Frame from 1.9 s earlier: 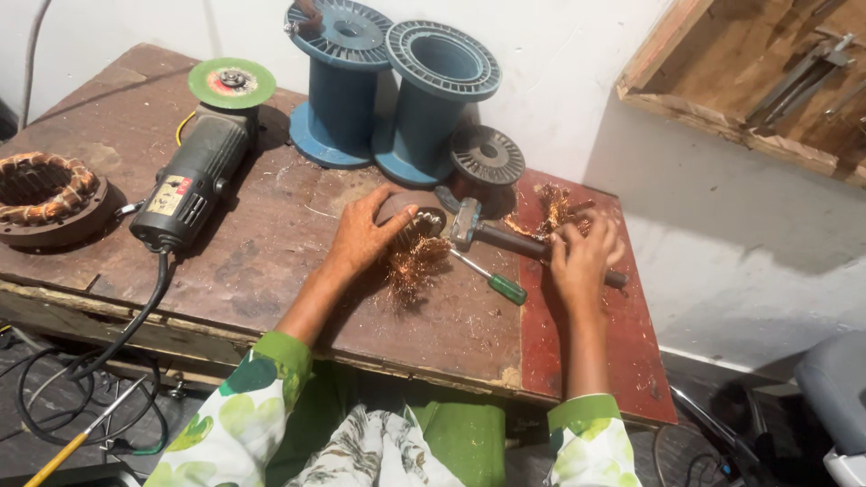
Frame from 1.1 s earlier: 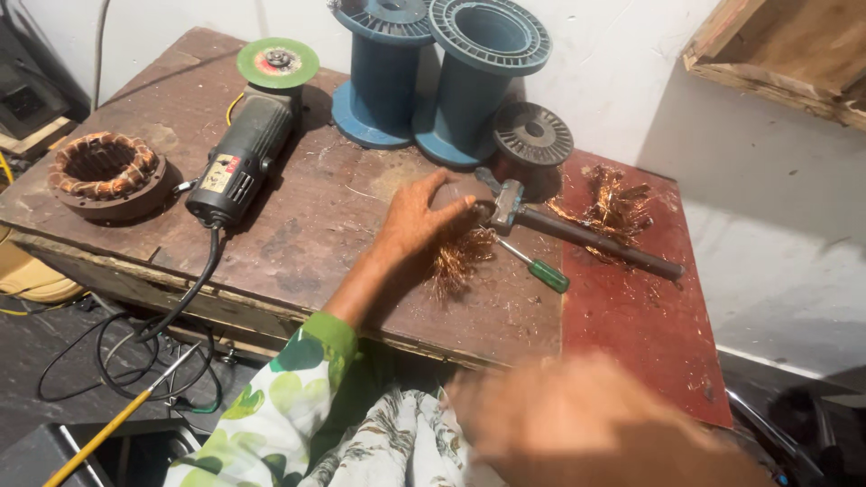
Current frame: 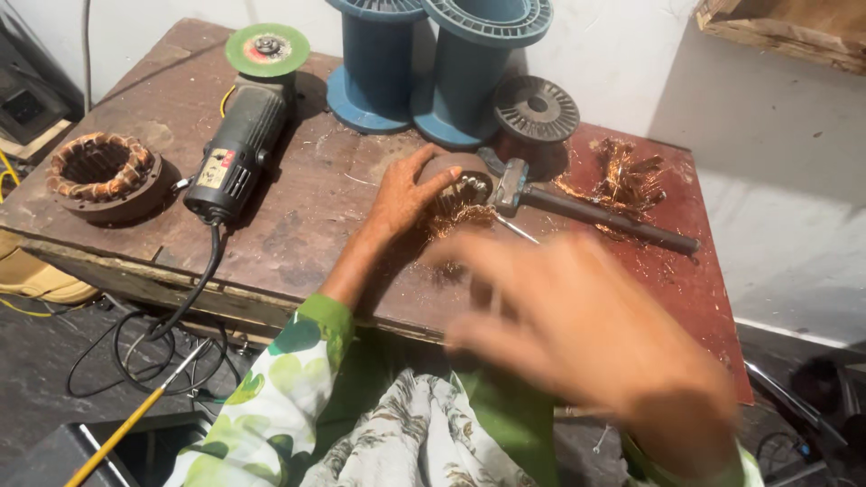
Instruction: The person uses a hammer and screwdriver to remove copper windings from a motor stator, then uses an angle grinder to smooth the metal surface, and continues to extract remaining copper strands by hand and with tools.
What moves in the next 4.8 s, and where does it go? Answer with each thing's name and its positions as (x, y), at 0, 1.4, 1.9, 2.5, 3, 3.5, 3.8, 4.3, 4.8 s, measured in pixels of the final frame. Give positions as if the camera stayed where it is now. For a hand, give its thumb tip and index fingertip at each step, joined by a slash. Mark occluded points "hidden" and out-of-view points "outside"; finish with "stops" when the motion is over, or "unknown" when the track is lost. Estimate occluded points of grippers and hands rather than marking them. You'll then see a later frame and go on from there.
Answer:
small motor stator with frayed copper windings: (455, 189) (459, 187) (463, 186) (472, 187) (477, 194) (461, 192) (468, 190) (477, 196) (476, 205)
green-handled screwdriver: (521, 233) (521, 233) (521, 233) (521, 233) (521, 233) (507, 241) (538, 235) (530, 242) (506, 267)
left hand: (459, 172)/(452, 159) (474, 175)/(442, 155) (488, 167)/(471, 156) (496, 168)/(468, 160) (507, 184)/(487, 167) (451, 170)/(447, 157) (457, 163)/(450, 164) (480, 162)/(470, 168) (469, 154)/(456, 178)
right hand: (468, 324)/(452, 263) (469, 207)/(480, 195) (479, 208)/(481, 187) (481, 202)/(496, 212) (487, 210)/(481, 224) (518, 221)/(531, 211) (550, 241)/(558, 236) (561, 251)/(561, 238) (529, 271)/(522, 266)

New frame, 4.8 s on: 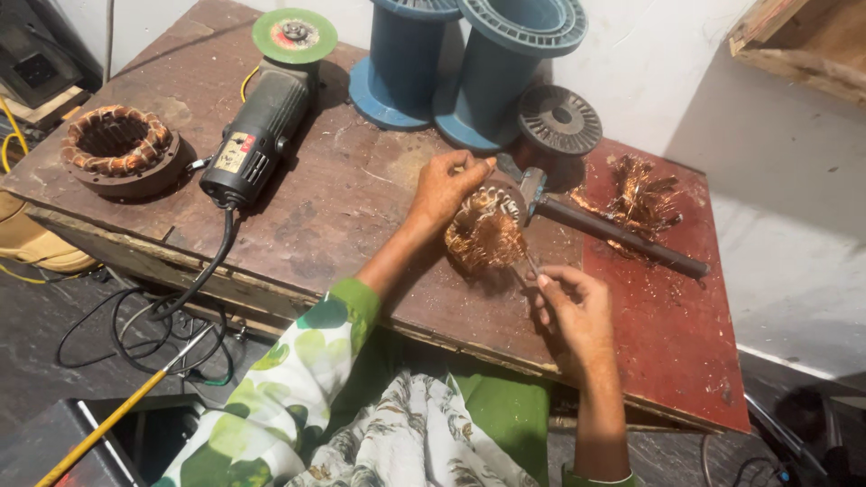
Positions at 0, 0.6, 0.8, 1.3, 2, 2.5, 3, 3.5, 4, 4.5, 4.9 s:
small motor stator with frayed copper windings: (491, 211) (493, 211) (498, 225) (499, 237) (486, 197) (492, 198) (490, 199) (491, 203) stops
green-handled screwdriver: (534, 281) (569, 261) (601, 259) (601, 259) (569, 187) (567, 214) (569, 197) (568, 218) (566, 189) (559, 194) (552, 209)
left hand: (489, 159)/(474, 182) (507, 172)/(494, 188) (528, 189)/(512, 199) (533, 202)/(518, 205) (518, 153)/(506, 158) (522, 155)/(509, 164) (526, 159)/(512, 167) (528, 164)/(515, 173) (525, 161)/(512, 174) (519, 167)/(500, 186) (530, 173)/(512, 184)
right hand: (539, 281)/(532, 276) (580, 274)/(582, 265) (619, 276)/(621, 265) (628, 274)/(628, 266) (597, 187)/(595, 186) (576, 219)/(587, 239) (588, 209)/(595, 205) (578, 231)/(576, 229) (583, 197)/(598, 192) (563, 207)/(598, 202) (563, 205)/(585, 212)

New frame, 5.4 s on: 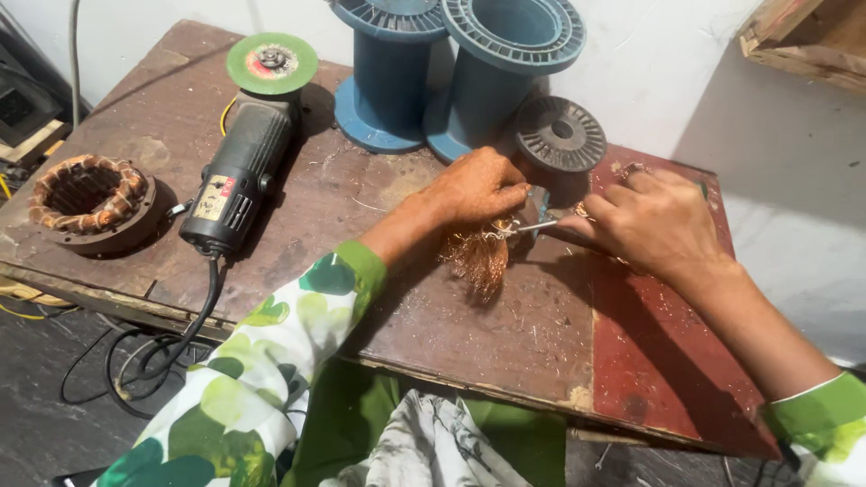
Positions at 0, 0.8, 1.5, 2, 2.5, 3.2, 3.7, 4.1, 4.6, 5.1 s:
small motor stator with frayed copper windings: (492, 231) (488, 225) (492, 223) (492, 216) (473, 254) (472, 256) (469, 251) (484, 238) (490, 247) (494, 238)
green-handled screwdriver: (553, 223) (568, 203) (573, 185) (569, 190) (584, 251) (572, 229) (550, 227) (557, 230) (590, 267) (521, 339)
left hand: (520, 193)/(514, 197) (507, 186)/(506, 186) (510, 191)/(511, 191) (514, 189)/(509, 192) (532, 227)/(526, 220) (513, 228)/(506, 232) (504, 217)/(488, 226) (522, 202)/(502, 215) (510, 196)/(505, 204) (499, 184)/(492, 200)
right hand: (566, 229)/(611, 221) (576, 204)/(582, 197) (587, 141)/(588, 163) (583, 152)/(588, 176) (591, 198)/(605, 215) (577, 193)/(592, 212) (554, 196)/(563, 224) (550, 195)/(547, 211) (594, 221)/(629, 243) (504, 330)/(525, 344)

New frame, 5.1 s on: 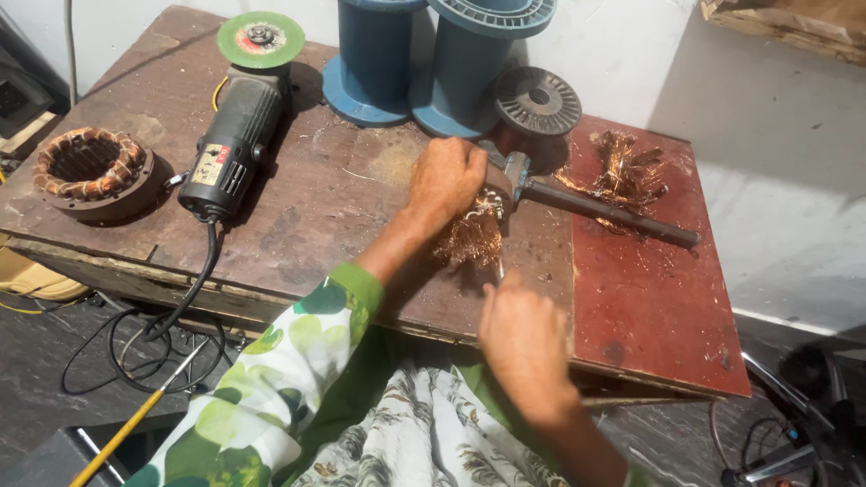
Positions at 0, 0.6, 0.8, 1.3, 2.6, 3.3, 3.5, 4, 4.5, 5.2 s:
small motor stator with frayed copper windings: (479, 202) (473, 204) (474, 200) (465, 197) (483, 188) (491, 195) (492, 189) (487, 203) stops
green-handled screwdriver: (502, 277) (515, 300) (561, 268) (574, 290) stops
left hand: (481, 149)/(476, 166) (464, 149)/(462, 162) (460, 146)/(458, 148) (442, 139)/(449, 155) (474, 141)/(471, 153) (494, 145)/(479, 159) (492, 142)/(478, 156) (520, 189)/(475, 168) (519, 168)/(479, 160) (515, 181)/(491, 164)
right hand: (490, 284)/(510, 297) (503, 303)/(515, 308) (548, 275)/(567, 276) (480, 201)/(482, 195) (500, 223)/(491, 210) (481, 223)/(499, 230) (477, 219)/(491, 228) (483, 218)/(508, 218) (493, 196)/(507, 226) (484, 214)/(486, 242)

